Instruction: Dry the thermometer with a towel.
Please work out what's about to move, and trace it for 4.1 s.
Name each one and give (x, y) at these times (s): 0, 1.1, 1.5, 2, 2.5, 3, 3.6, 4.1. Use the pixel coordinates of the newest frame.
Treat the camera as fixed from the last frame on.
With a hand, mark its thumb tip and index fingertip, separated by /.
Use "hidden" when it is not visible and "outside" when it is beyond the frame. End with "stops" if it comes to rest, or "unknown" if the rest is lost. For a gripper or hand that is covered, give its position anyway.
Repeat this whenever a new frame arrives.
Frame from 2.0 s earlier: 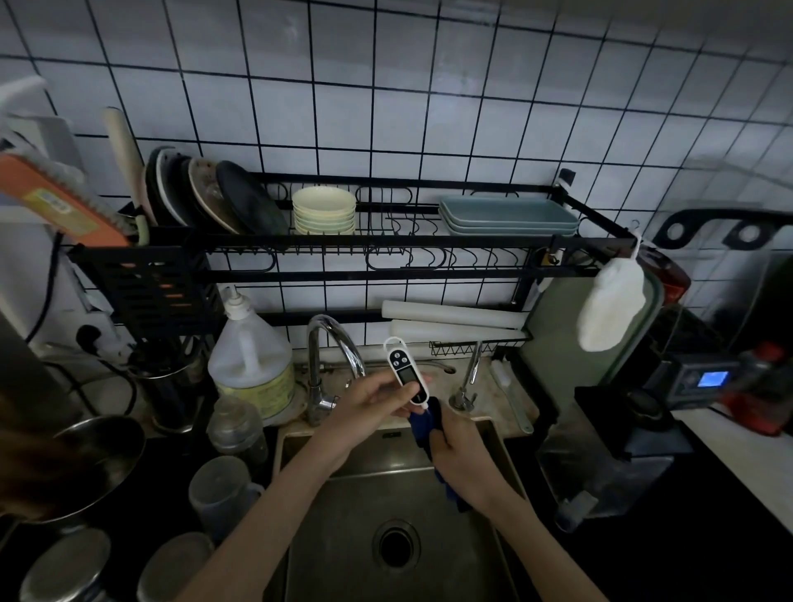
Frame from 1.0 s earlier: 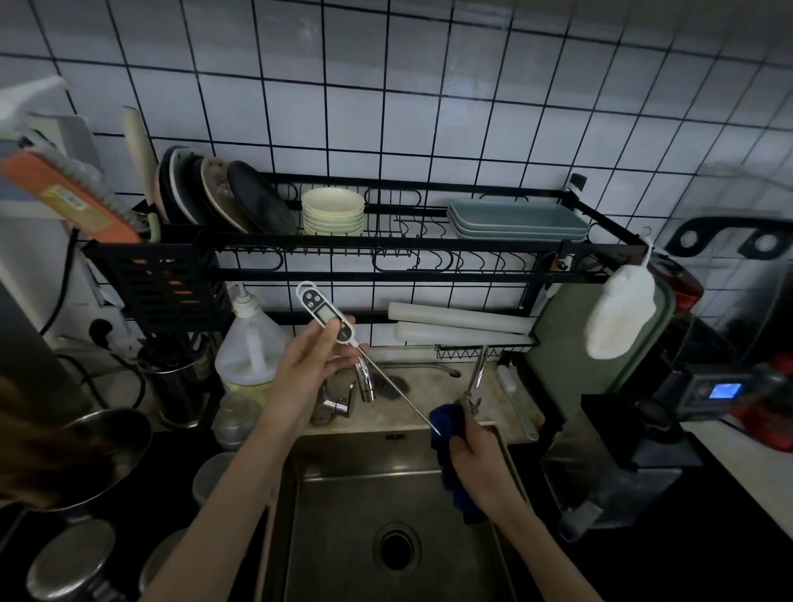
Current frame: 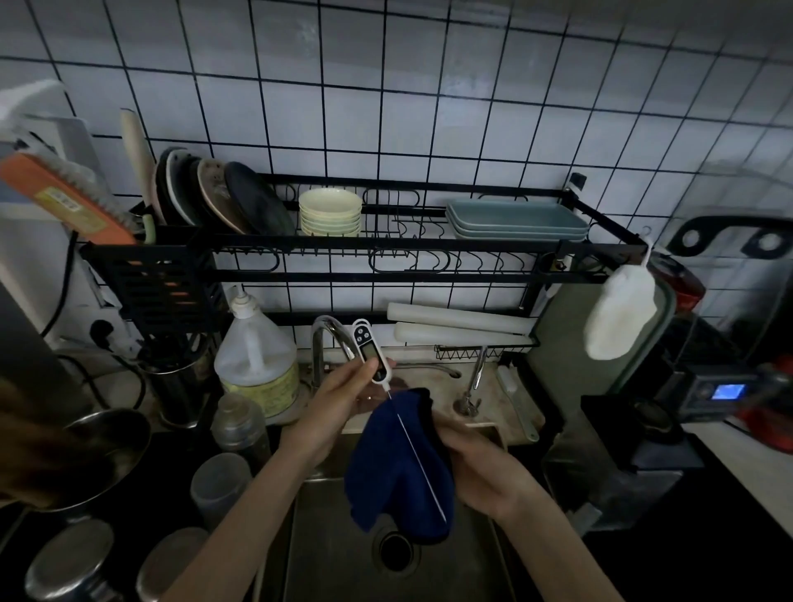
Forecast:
white digital probe thermometer: (374, 361) (364, 351) (326, 345) (301, 311) (314, 304) (332, 307) (251, 260) (246, 252)
dark blue towel: (401, 465) (407, 418) (412, 402) (415, 385) (437, 392) (447, 387) (456, 351) (446, 342)
left hand: (377, 359)/(395, 361) (371, 355)/(382, 354) (334, 348)/(342, 354) (309, 315)/(322, 318) (318, 306)/(334, 305) (337, 312)/(352, 303) (253, 253)/(277, 252) (248, 237)/(248, 247)
right hand: (419, 421)/(396, 411) (415, 396)/(402, 368) (420, 382)/(406, 354) (428, 365)/(412, 333) (453, 362)/(428, 357) (459, 352)/(448, 357) (487, 330)/(464, 327) (470, 304)/(445, 290)

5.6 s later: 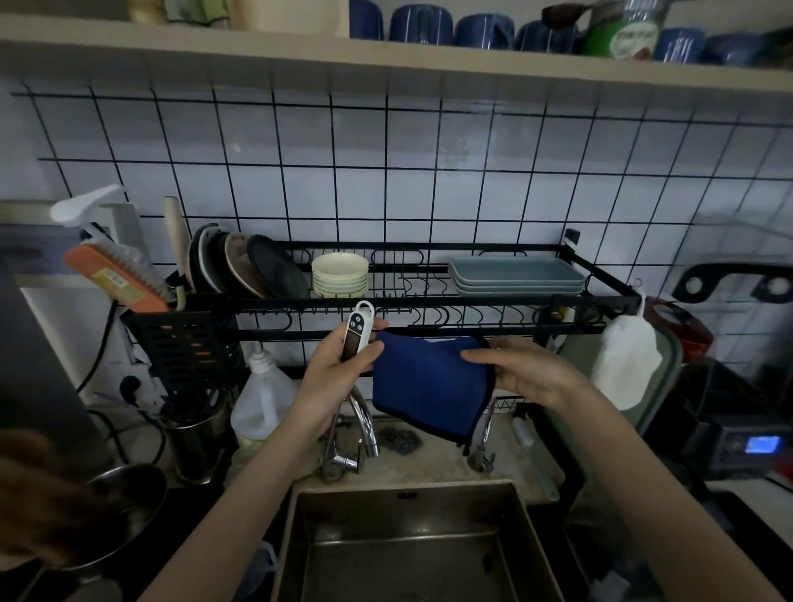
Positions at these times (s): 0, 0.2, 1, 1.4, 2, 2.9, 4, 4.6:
white digital probe thermometer: (354, 340) (357, 348) (390, 324) (378, 336) (349, 338) (373, 304) (355, 359) (382, 379)
dark blue towel: (431, 384) (428, 378) (464, 307) (424, 297) (407, 311) (413, 309) (397, 309) (397, 309)
left hand: (381, 346)/(387, 326) (384, 357)/(389, 338) (417, 329)/(413, 327) (403, 336)/(399, 320) (371, 333)/(369, 326) (392, 309)/(391, 285) (368, 355)/(381, 337) (342, 372)/(366, 374)
right hand: (459, 356)/(453, 348) (457, 369)/(462, 322) (473, 251)/(473, 234) (402, 254)/(391, 245) (379, 259)/(377, 254) (406, 321)/(404, 284) (364, 339)/(363, 329) (389, 346)/(366, 349)

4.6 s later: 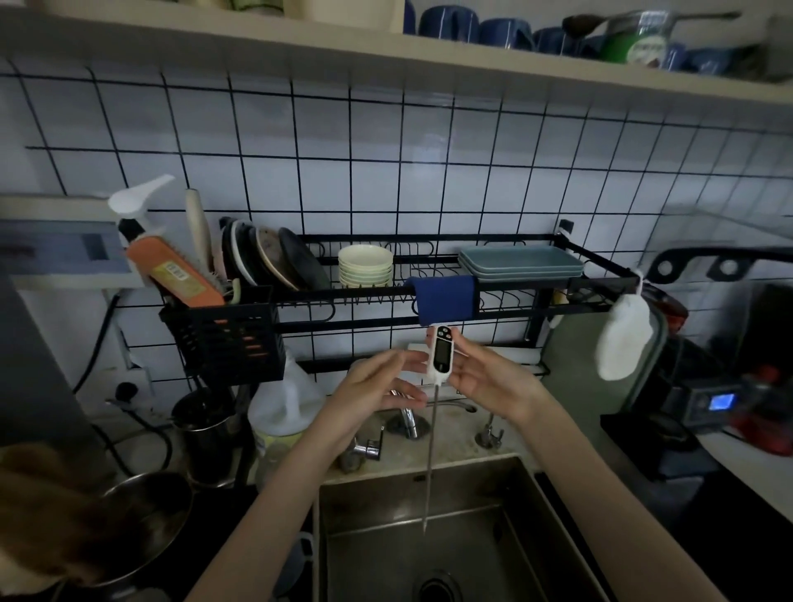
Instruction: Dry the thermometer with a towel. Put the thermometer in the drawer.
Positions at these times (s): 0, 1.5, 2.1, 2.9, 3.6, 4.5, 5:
white digital probe thermometer: (441, 360) outside hidden hidden hidden hidden hidden
left hand: (408, 355)/(427, 356) outside unknown
right hand: (449, 328)/(421, 333) outside unknown

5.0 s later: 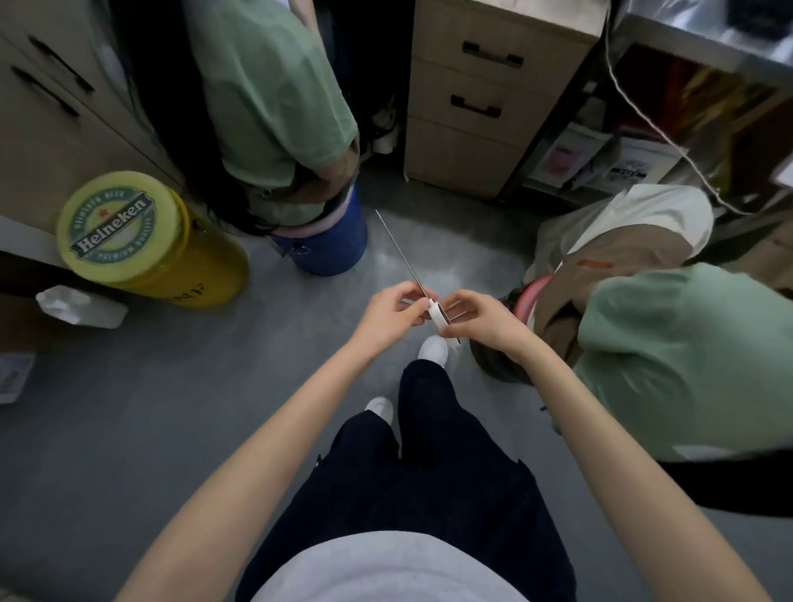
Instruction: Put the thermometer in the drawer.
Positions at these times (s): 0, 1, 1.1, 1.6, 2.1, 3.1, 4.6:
white digital probe thermometer: (437, 315) (492, 145) (495, 134) (509, 121) (507, 126) (492, 133) (475, 132)
left hand: (424, 301)/(433, 299) (480, 132)/(487, 133) (480, 122)/(487, 124) (467, 105)/(470, 102) (470, 112)/(473, 101) (463, 128)/(472, 108) (476, 136)/(475, 142)
right hand: (443, 335)/(441, 313) (491, 158)/(494, 143) (493, 145)/(498, 130) (508, 130)/(512, 114) (507, 130)/(508, 122) (493, 134)/(493, 127) (472, 132)/(478, 128)

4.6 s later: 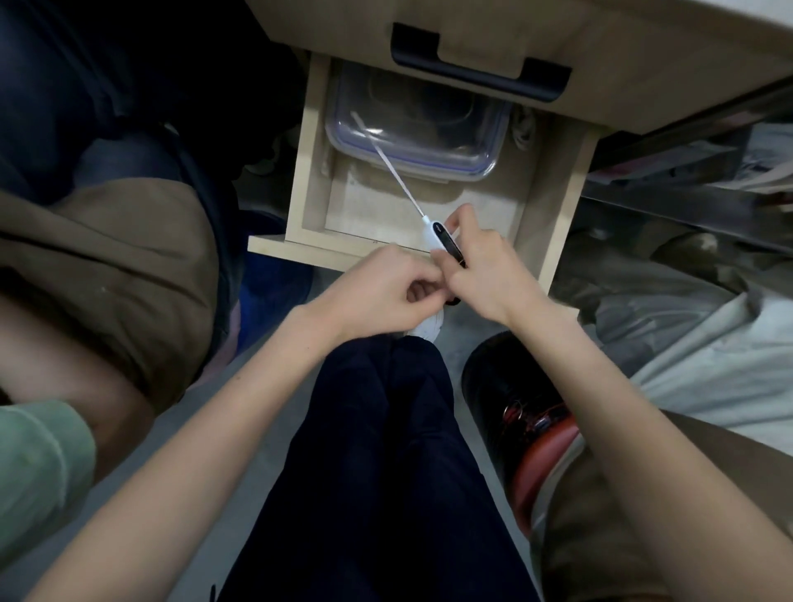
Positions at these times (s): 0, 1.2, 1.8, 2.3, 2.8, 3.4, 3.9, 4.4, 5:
white digital probe thermometer: (444, 241) (454, 227) stops
wooden drawer with black handle: (415, 248) (415, 248) (415, 248) (415, 248) (415, 248) (415, 248) (410, 287) (415, 268) (434, 191)
left hand: (442, 292)/(439, 304) (390, 222)/(404, 217) (386, 227)/(398, 230) (392, 224)/(410, 220) (428, 259)/(444, 255) (435, 332)/(435, 327) (390, 317)/(395, 296) (401, 301)/(395, 280) (415, 235)/(410, 224)
right hand: (437, 251)/(449, 236) (452, 239)/(455, 223) (461, 240)/(453, 224) (463, 242)/(462, 218) (455, 253)/(452, 243) (453, 290)/(457, 283) (448, 328)/(436, 304) (461, 311)/(443, 292) (474, 239)/(462, 217)

